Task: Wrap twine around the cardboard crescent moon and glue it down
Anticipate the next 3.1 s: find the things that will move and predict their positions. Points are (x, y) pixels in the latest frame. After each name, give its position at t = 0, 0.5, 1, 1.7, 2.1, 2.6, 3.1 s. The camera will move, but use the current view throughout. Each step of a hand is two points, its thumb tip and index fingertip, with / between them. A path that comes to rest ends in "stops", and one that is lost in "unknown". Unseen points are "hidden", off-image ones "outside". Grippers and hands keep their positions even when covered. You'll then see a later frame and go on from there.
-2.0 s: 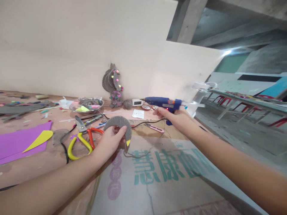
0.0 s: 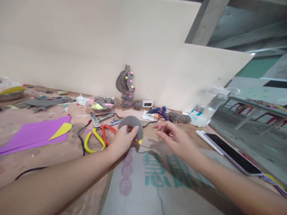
twine-wrapped crescent moon: (133, 121) (134, 122) (135, 123) (138, 125) (140, 126) (143, 126) (141, 124)
gray-brown twine strand: (150, 148) (141, 150) (147, 143) (149, 144) (152, 137) (154, 142) (149, 146)
left hand: (140, 126)/(138, 134) (141, 127)/(138, 135) (142, 129)/(139, 139) (145, 132)/(142, 142) (146, 133)/(142, 140) (148, 138)/(142, 145) (147, 135)/(141, 143)
right hand: (158, 131)/(158, 131) (145, 150)/(140, 148) (150, 142)/(149, 144) (151, 142)/(150, 144) (155, 135)/(152, 137) (154, 136)/(152, 142) (150, 147)/(147, 145)

